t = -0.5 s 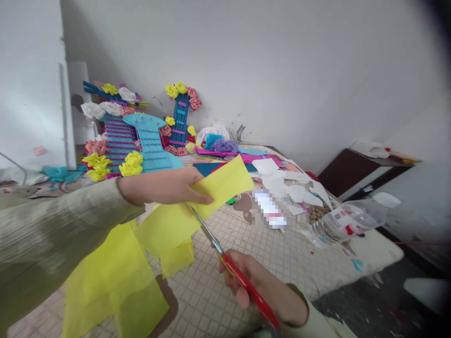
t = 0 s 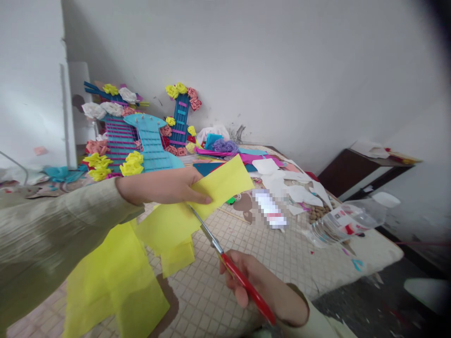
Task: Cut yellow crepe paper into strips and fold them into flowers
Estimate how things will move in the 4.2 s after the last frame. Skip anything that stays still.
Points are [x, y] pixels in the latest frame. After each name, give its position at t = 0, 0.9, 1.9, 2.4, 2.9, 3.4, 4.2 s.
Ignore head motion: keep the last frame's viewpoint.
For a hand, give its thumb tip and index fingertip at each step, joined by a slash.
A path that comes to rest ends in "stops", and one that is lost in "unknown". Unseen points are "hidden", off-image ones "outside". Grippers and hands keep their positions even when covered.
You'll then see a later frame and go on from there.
red and yellow scissors: [225, 256] [226, 258] [217, 186] [205, 184] [201, 186] [206, 182] [228, 162]
thin yellow crepe paper strip: [194, 206] [193, 206] [160, 217] [141, 215] [110, 209] [161, 226] [196, 203]
left hand: [213, 203]/[196, 209] [214, 205]/[201, 212] [182, 207]/[174, 219] [150, 206]/[147, 211] [143, 204]/[141, 206] [179, 214]/[181, 221] [171, 214]/[187, 212]
right hand: [224, 273]/[227, 273] [223, 274]/[222, 276] [200, 188]/[211, 194] [190, 194]/[201, 194] [189, 192]/[196, 197] [196, 194]/[201, 202] [216, 190]/[224, 181]

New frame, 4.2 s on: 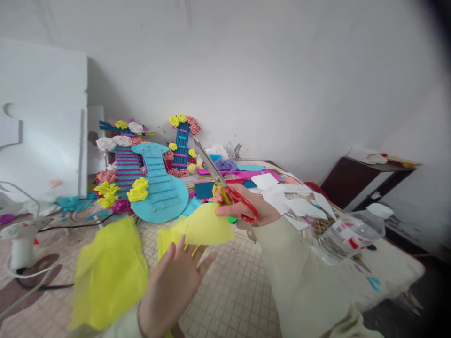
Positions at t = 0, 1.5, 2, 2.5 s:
red and yellow scissors: [225, 187] [195, 226] [186, 221] [183, 221]
thin yellow crepe paper strip: [198, 227] [143, 187] [137, 190] [128, 192]
left hand: [176, 239]/[190, 236] [145, 179]/[157, 165] [136, 179]/[147, 159] [126, 189]/[146, 171]
right hand: [216, 214]/[223, 204] [182, 241]/[188, 247] [165, 235]/[175, 224] [161, 244]/[172, 220]

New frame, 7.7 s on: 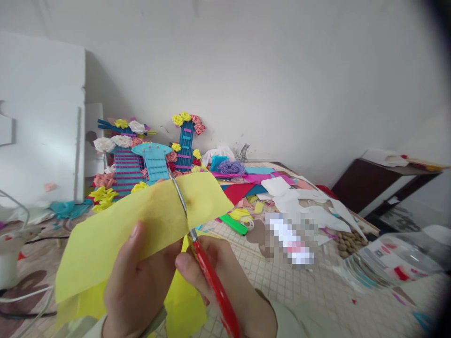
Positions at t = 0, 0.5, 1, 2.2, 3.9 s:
red and yellow scissors: [197, 244] [203, 226] hidden [250, 230] [265, 299]
thin yellow crepe paper strip: hidden [135, 217] [191, 277] [185, 291] [185, 291]
stack of yellow crepe paper sheets: [85, 305] [85, 305] [85, 305] [85, 305] outside
right hand: [174, 259]/[193, 272] [191, 226]/[203, 244] unknown

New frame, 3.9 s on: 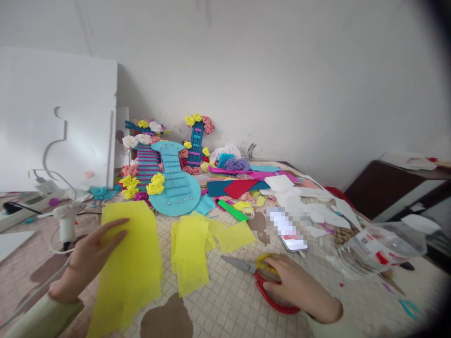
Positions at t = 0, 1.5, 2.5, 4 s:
stack of yellow crepe paper sheets: [129, 263] [191, 297] [192, 317] [190, 314]
left hand: [129, 230]/[127, 221] [138, 286]/[154, 258] [156, 320]/[159, 296] [159, 321]/[167, 305]
right hand: [269, 279]/[262, 265] [244, 287]/[248, 266] [244, 311]/[247, 288] [245, 307]/[242, 292]

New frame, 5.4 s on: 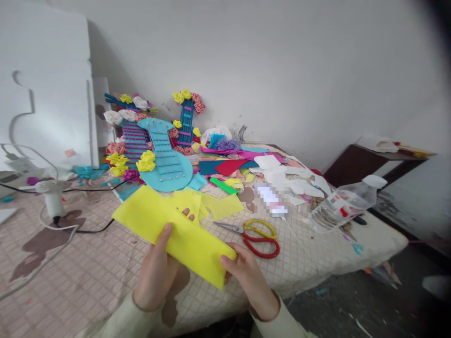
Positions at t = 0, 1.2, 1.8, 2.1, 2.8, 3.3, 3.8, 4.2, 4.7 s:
stack of yellow crepe paper sheets: [175, 235] [170, 208] [174, 211] [174, 210] [178, 212] [177, 211] [180, 208] [174, 204] [174, 199]
left hand: [174, 225]/[181, 214] [170, 200]/[175, 189] [176, 201]/[178, 190] [178, 202]/[179, 190] [179, 201]/[181, 189] [182, 203]/[184, 191] [188, 205]/[191, 194] [184, 203]/[186, 191] [182, 195]/[186, 186]
right hand: [219, 258]/[218, 253] [200, 257]/[195, 257] [203, 249]/[205, 266] [205, 248]/[205, 267] [205, 256]/[203, 270] [206, 248]/[202, 267] [205, 248]/[202, 265] [237, 211]/[235, 210] [240, 195]/[240, 195]

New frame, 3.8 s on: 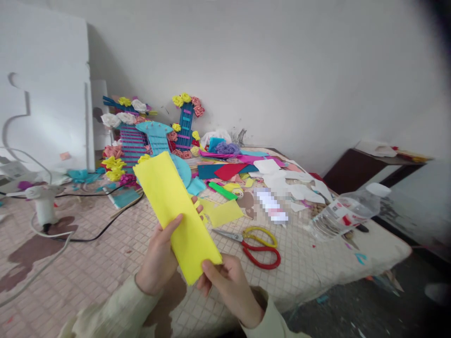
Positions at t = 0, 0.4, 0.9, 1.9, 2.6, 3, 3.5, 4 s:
stack of yellow crepe paper sheets: [178, 217] [170, 213] [171, 207] [191, 217] [191, 217] [192, 217] [192, 216] [189, 211]
small yellow crepe paper rectangle: [225, 213] [224, 214] [224, 204] [184, 181] [185, 180] [184, 180] [184, 180] [181, 174]
left hand: [186, 215]/[189, 201] [181, 212]/[184, 198] [180, 203]/[184, 193] [194, 208]/[198, 205] [179, 195]/[195, 196] [191, 205]/[197, 201] [196, 210]/[198, 198] [195, 207]/[198, 197]
right hand: [203, 261]/[200, 279] [237, 219]/[235, 218] [240, 202]/[239, 202] [195, 209]/[190, 204] [196, 208]/[190, 204] [196, 207]/[191, 204] [196, 210]/[193, 203] [205, 219]/[208, 223]

